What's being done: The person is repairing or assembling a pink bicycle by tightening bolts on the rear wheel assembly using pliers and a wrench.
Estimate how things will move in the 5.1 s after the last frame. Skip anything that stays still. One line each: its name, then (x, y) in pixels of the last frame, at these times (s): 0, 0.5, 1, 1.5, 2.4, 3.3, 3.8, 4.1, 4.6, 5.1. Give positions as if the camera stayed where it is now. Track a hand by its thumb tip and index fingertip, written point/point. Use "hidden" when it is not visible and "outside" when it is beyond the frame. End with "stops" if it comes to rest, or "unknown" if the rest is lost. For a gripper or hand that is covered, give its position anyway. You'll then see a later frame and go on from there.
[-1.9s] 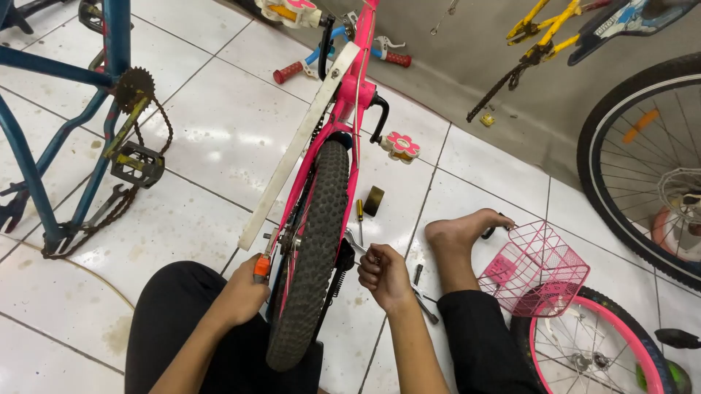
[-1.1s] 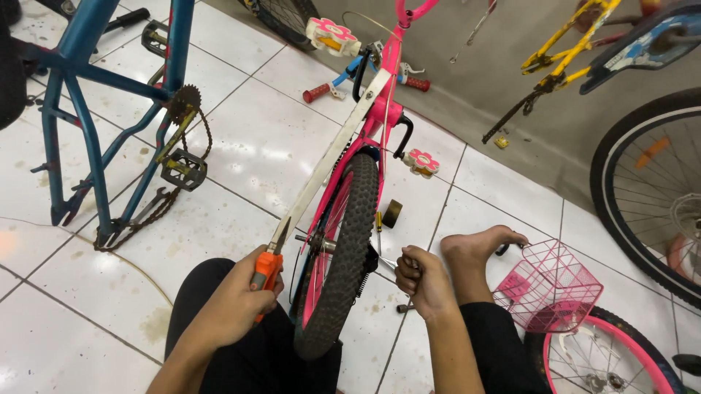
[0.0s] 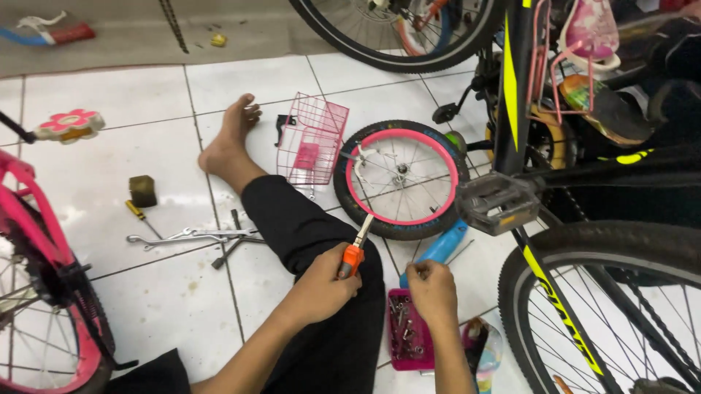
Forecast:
orange-handled pliers: (354, 254) (354, 253) (329, 247) (229, 274) (140, 326) (139, 324) (140, 314) (152, 306) (147, 310) (160, 286)
pink tray of nuts and bolts: (410, 329) (410, 329) (396, 292) (351, 254) (102, 304) (140, 292) (160, 282) (175, 277) (213, 291) (213, 291)
left hand: (354, 282)/(357, 273) (352, 281)/(357, 272) (328, 274)/(339, 257) (239, 299)/(250, 268) (173, 335)/(145, 312) (170, 332)/(144, 305) (168, 329)/(148, 291) (176, 326)/(161, 287) (176, 328)/(162, 286) (184, 305)/(190, 281)
right hand: (410, 268)/(412, 274) (370, 291)/(376, 293) (419, 306)/(417, 310) (422, 255)/(423, 261) (212, 279)/(210, 280) (187, 258)/(206, 253) (189, 256)/(212, 249) (213, 254)/(218, 246) (206, 261)/(187, 250) (182, 293)/(182, 301)

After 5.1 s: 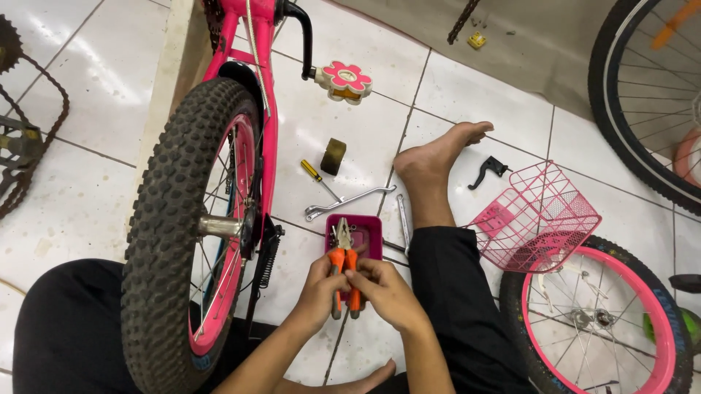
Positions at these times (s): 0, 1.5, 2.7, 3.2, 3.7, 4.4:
orange-handled pliers: (345, 263) (359, 235) (385, 212) (365, 223) stops
pink child's bicycle: (230, 104) (230, 104) (230, 104) (248, 108) (251, 113) (252, 103)
left hand: (342, 287)/(356, 266) (364, 241)/(374, 230) (358, 304)/(372, 257) (204, 242)/(163, 108) (196, 252)/(148, 118) (199, 280)/(153, 141)
right hand: (349, 276)/(344, 282) (367, 242)/(363, 241) (389, 230)/(392, 212) (290, 236)/(280, 227) (299, 229)/(270, 226) (261, 251)/(286, 214)

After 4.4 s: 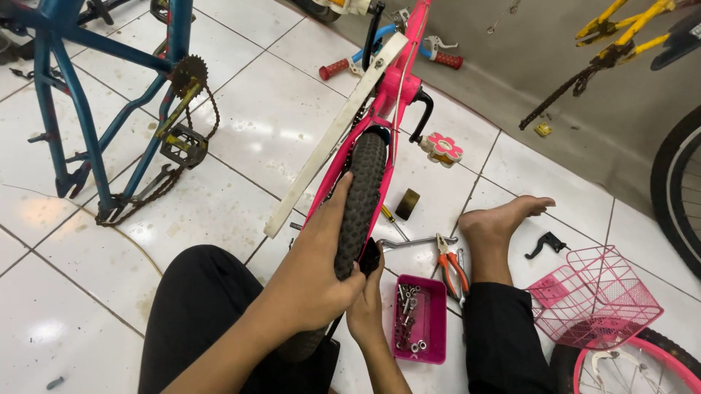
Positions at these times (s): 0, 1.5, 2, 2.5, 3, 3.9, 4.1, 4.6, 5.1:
left hand: (354, 276)/(349, 177) (359, 253)/(351, 157) (367, 254)/(361, 158) (365, 256)/(356, 161) (343, 247)/(348, 148) (344, 249)/(342, 149) (344, 250)/(342, 149) (344, 252)/(345, 152) (345, 252)/(347, 154)
right hand: (357, 270)/(377, 243) (345, 297)/(352, 283) (368, 314)/(387, 282) (427, 345)/(421, 281) (377, 254)/(371, 244) (353, 260)/(355, 245) (350, 264)/(343, 258) (357, 264)/(358, 247) (354, 264)/(355, 247)

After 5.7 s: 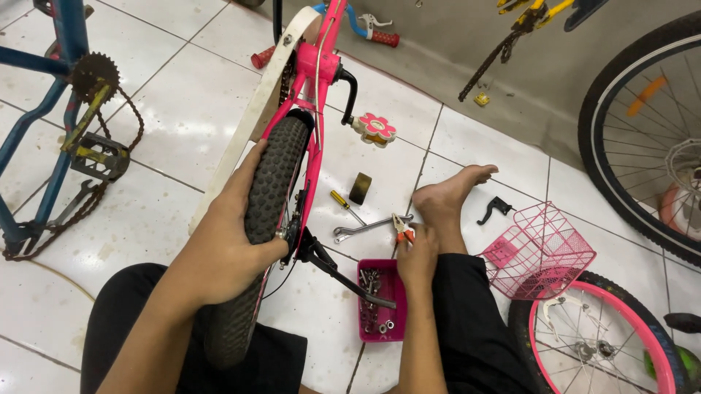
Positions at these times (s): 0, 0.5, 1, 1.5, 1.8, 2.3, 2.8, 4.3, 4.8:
pink child's bicycle: (291, 138) (288, 138) (290, 140) (289, 138) (300, 139) (310, 145) (309, 144) (312, 149) (301, 146)
left hand: (274, 251)/(266, 144) (274, 249)/(265, 143) (273, 249)/(264, 143) (272, 248)/(263, 142) (297, 247)/(278, 144) (309, 248)/(287, 148) (255, 237)/(246, 194) (289, 285)/(280, 180) (246, 303)/(246, 181)
right hand: (404, 243)/(410, 225) (398, 249)/(406, 250) (317, 243)/(313, 234) (305, 249)/(302, 239) (323, 254)/(323, 237) (336, 253)/(334, 236) (335, 280)/(327, 222) (497, 176)/(482, 181) (500, 175)/(482, 182)

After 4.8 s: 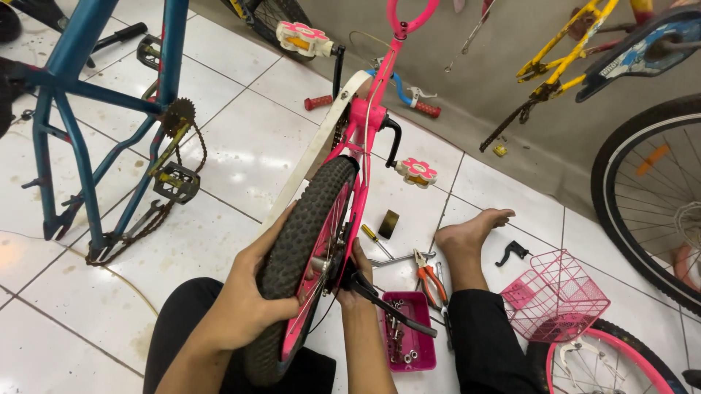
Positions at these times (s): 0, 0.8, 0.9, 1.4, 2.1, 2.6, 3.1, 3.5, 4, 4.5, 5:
pink child's bicycle: (340, 181) (338, 190) (336, 189) (324, 199) (316, 207) (322, 210) (318, 206) (322, 202) (321, 206) (333, 203) (333, 208)
left hand: (298, 306)/(302, 206) (244, 321)/(265, 229) (237, 314)/(262, 230) (228, 287)/(254, 223) (250, 258)/(277, 213) (270, 253)/(294, 213) (272, 259)/(287, 220) (279, 258)/(293, 224) (288, 244)/(303, 221) (294, 243)/(310, 223) (301, 241)/(307, 223)
right hand: (512, 218)/(495, 224) (502, 210)/(491, 223) (504, 216)/(488, 225) (503, 215)/(495, 222) (495, 207)/(493, 221) (485, 199)/(484, 216) (481, 196)/(481, 213) (348, 176)/(352, 170) (363, 180)/(363, 179) (401, 164)/(396, 170) (471, 189)/(440, 201)

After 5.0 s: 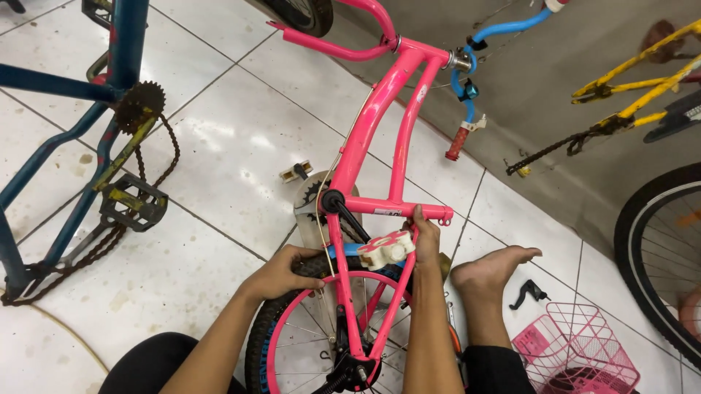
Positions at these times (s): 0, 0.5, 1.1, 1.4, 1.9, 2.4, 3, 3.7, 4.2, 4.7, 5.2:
left hand: (322, 289)/(327, 259) (325, 284)/(319, 252) outside/(363, 317) (304, 369)/(326, 318) (323, 352)/(322, 342) (287, 387)/(275, 373) outside (374, 387)/(331, 334) (353, 382)/(314, 313) (348, 339)/(372, 321) (351, 340)/(374, 325)
right hand: (538, 247)/(483, 240) (422, 199)/(411, 215) (554, 266)/(536, 263) (357, 385)/(372, 329) (344, 374)/(367, 318) (353, 393)/(363, 313) (355, 382)/(352, 305) (363, 387)/(358, 291) (364, 382)/(357, 295) (375, 376)/(394, 291) (457, 299)/(443, 289)

